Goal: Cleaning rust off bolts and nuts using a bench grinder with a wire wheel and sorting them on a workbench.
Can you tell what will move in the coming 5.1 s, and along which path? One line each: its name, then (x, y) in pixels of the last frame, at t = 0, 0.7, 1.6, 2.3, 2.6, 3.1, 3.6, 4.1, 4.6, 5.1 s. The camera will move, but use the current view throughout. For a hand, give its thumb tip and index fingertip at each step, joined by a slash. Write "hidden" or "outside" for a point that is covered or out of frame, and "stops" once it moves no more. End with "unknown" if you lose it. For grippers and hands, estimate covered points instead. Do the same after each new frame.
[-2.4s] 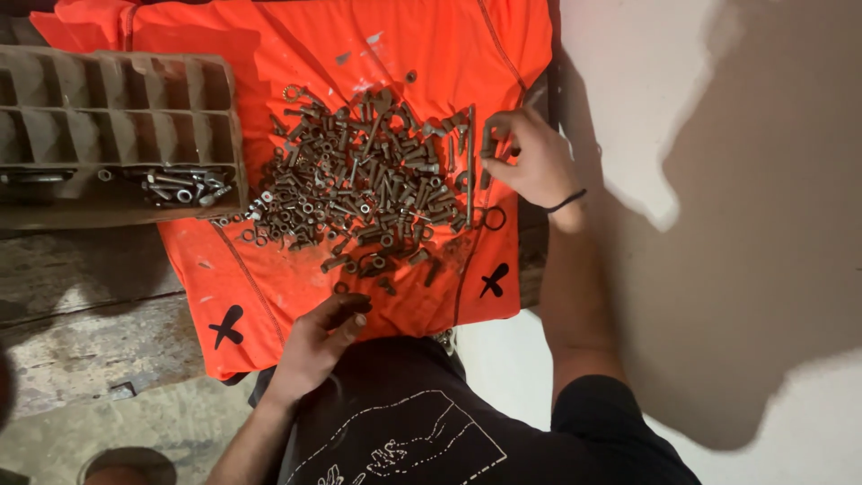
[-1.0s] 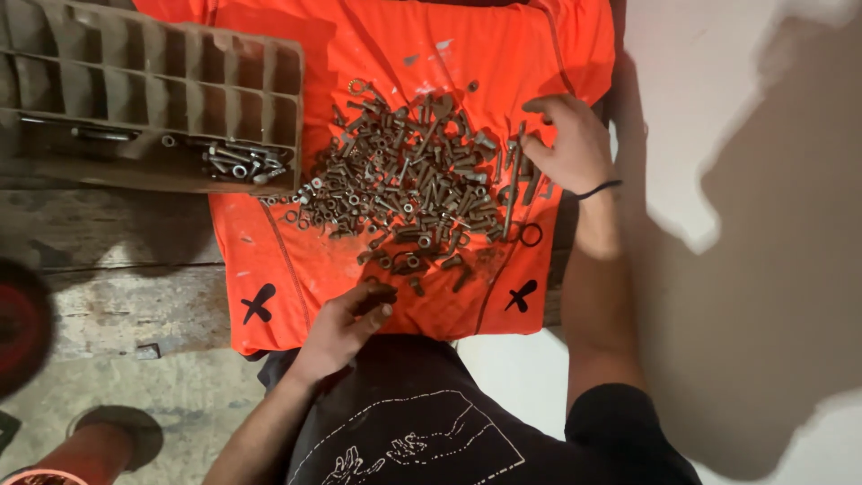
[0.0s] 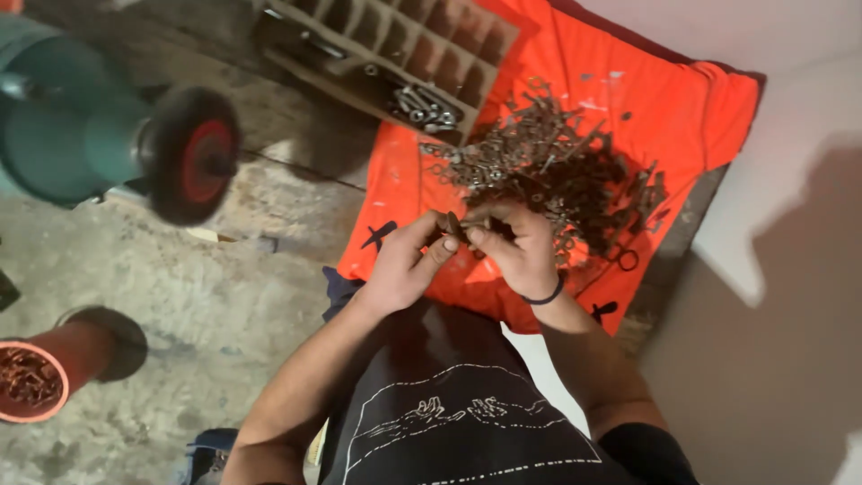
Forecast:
rusty bolt with large washer: (457, 228) (362, 269) (321, 268) (249, 284) (236, 278) (302, 295) (351, 300) (373, 310) (374, 313) (383, 307)
left hand: (453, 243)/(453, 226) (353, 266)/(352, 282) (312, 281)/(304, 273) (232, 302)/(219, 285) (215, 294)/(206, 273) (295, 301)/(282, 304) (341, 285)/(339, 310) (370, 307)/(351, 308) (368, 321)/(355, 316) (375, 327)/(360, 316)
right hand: (474, 232)/(470, 219) (369, 262)/(379, 261) (344, 266)/(342, 266) (269, 282)/(270, 268) (258, 282)/(260, 265) (313, 282)/(326, 296) (357, 302)/(371, 296) (386, 303)/(390, 319) (383, 318)/(384, 309) (397, 294)/(384, 317)

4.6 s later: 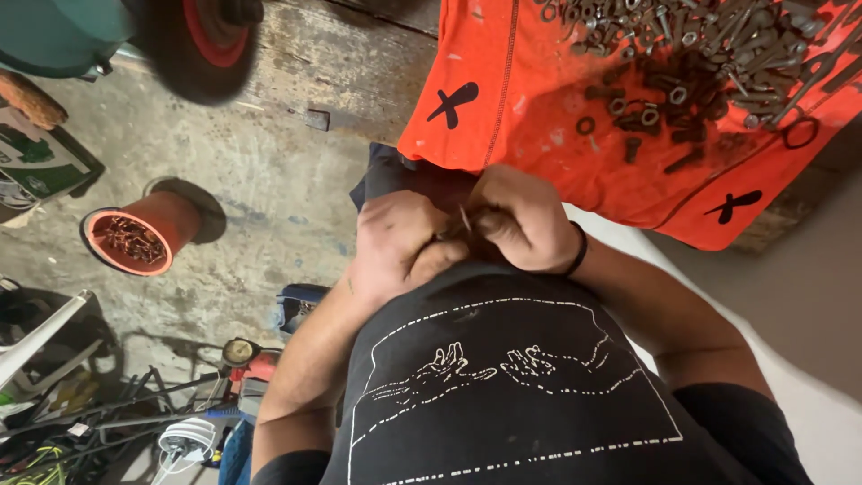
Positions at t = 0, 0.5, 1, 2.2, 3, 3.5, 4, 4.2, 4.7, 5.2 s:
rusty bolt with large washer: (465, 224) (475, 216) (473, 246) (411, 233) (264, 196) (262, 154) (261, 116) stops
left hand: (459, 237)/(442, 229) (468, 243)/(451, 232) (453, 259)/(444, 232) (404, 251)/(393, 229) (269, 204)/(262, 190) (249, 148)/(266, 147) (233, 129)/(254, 135) (227, 129)/(250, 129) (230, 131)/(254, 135) (228, 143)/(252, 138)
right hand: (476, 230)/(475, 216) (491, 197)/(471, 222) (482, 255)/(486, 239) (417, 240)/(430, 219) (263, 221)/(258, 180) (296, 159)/(293, 154) (277, 145)/(263, 128) (278, 143)/(266, 127) (283, 139)/(273, 129) (284, 135)/(265, 119)

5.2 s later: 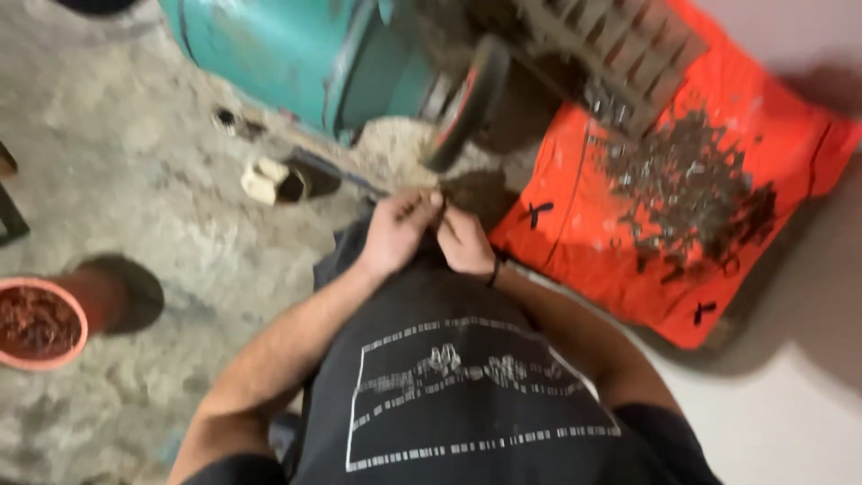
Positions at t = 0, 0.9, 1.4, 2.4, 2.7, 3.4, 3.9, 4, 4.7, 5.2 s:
rusty bolt with large washer: (438, 185) (436, 187) (456, 190) (454, 184) (453, 185) (456, 183) (449, 186) (449, 187) (452, 185) (455, 183)
right hand: (441, 205)/(429, 190) (439, 211)/(437, 199) (458, 200)/(458, 189) (459, 192)/(454, 205) (464, 189)/(459, 206) (470, 186)/(473, 209) (450, 195)/(443, 190) (451, 195)/(443, 192) (464, 187)/(463, 205) (464, 181)/(477, 205)

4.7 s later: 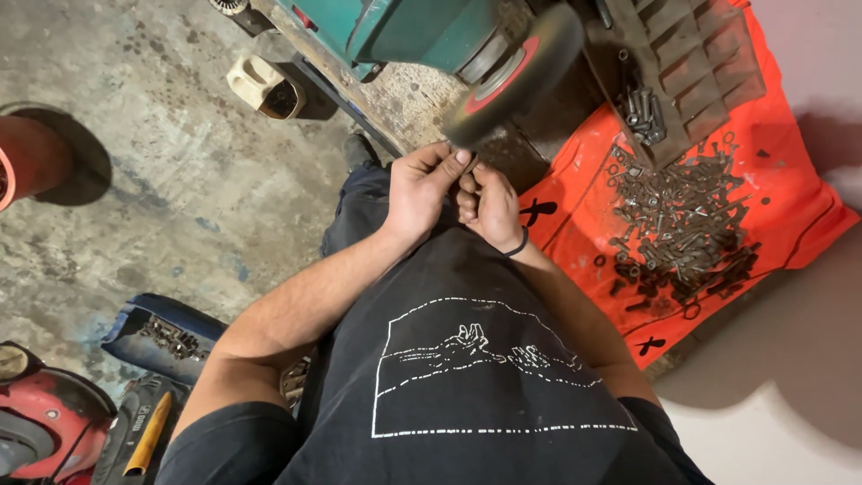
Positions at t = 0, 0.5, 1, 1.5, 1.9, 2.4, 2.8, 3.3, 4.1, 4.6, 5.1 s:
rusty bolt with large washer: (471, 160) (474, 159) (480, 156) (470, 150) (468, 147) (471, 147) (466, 151) (466, 150) (463, 150) (464, 154) (456, 179)
left hand: (462, 155)/(470, 169) (463, 154)/(472, 163) (467, 158)/(469, 163) (455, 164)/(444, 165) (454, 161)/(445, 162) (456, 163)/(441, 166) (449, 166)/(436, 168) (450, 164)/(443, 161) (448, 163)/(438, 163) (445, 166)/(438, 162) (441, 187)/(438, 171)
right hand: (481, 164)/(474, 184) (482, 158)/(488, 188) (475, 166)/(482, 156) (488, 148)/(490, 148) (487, 138)/(483, 136) (494, 139)/(497, 170) (477, 154)/(479, 136) (487, 143)/(477, 145) (485, 141)/(475, 163) (486, 149)/(485, 175) (466, 176)/(452, 178)

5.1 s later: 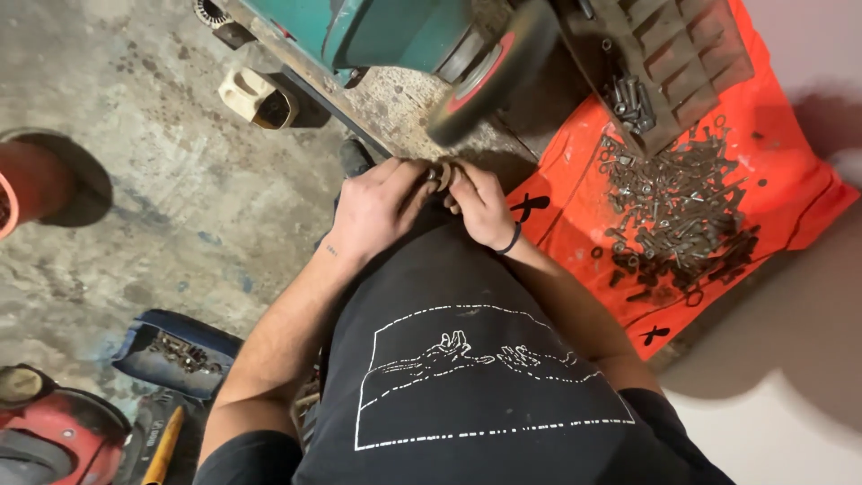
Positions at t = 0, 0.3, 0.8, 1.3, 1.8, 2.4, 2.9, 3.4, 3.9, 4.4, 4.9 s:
rusty bolt with large washer: (442, 176) (430, 186) (441, 186) (428, 179) (438, 161) (440, 153) stops
left hand: (426, 186)/(423, 170) (420, 199)/(421, 179) (426, 198)/(423, 182) (410, 172)/(409, 164) (414, 163)/(415, 135) (408, 156)/(417, 127) (414, 156)/(420, 129) (418, 151)/(424, 123) (419, 146)/(420, 129) stops
right hand: (453, 173)/(440, 176) (441, 199)/(432, 166) (443, 203)/(442, 169) (438, 186)/(440, 175) (446, 174)/(453, 165) (450, 159)/(451, 155) (454, 156)/(445, 169) (458, 152)/(444, 174) (462, 151)/(451, 178) (461, 150)/(461, 177) (452, 158)/(453, 153)

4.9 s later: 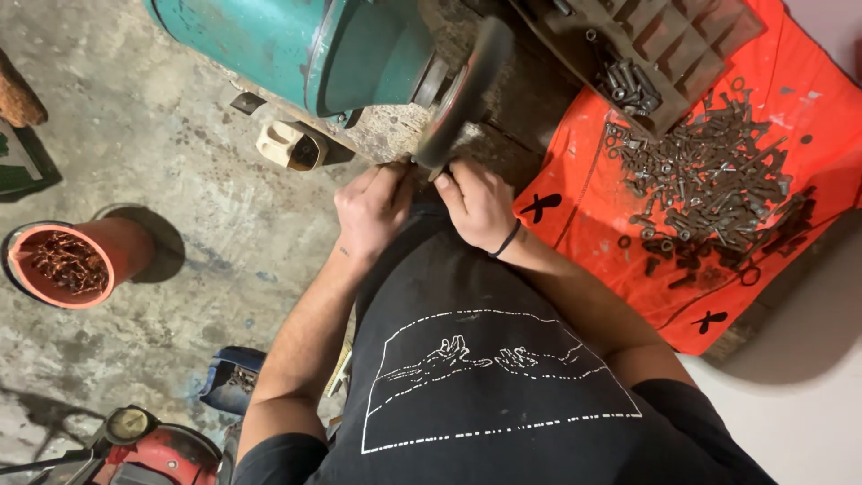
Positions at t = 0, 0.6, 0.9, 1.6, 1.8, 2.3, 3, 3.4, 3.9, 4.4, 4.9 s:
rusty bolt with large washer: (430, 170) (428, 168) (426, 167) (434, 175) (443, 213) (445, 228) (441, 233) (435, 217) (435, 192) (428, 172) (431, 173)
left hand: (411, 173)/(407, 159) (411, 171)/(406, 156) (408, 164)/(402, 155) (410, 177)/(406, 175) (426, 212)/(420, 209) (444, 242)/(443, 214) (432, 247)/(432, 227) (411, 220)/(404, 214) (409, 198)/(404, 190) (408, 173)/(404, 164) (411, 170)/(405, 169)
right hand: (440, 173)/(443, 168) (450, 168)/(439, 184) (452, 165)/(442, 189) (456, 170)/(454, 202) (451, 211)/(458, 212) (449, 229)/(457, 217) (439, 245)/(448, 227) (450, 234)/(454, 201) (443, 203)/(445, 187) (437, 181)/(440, 172) (444, 177)/(437, 183)

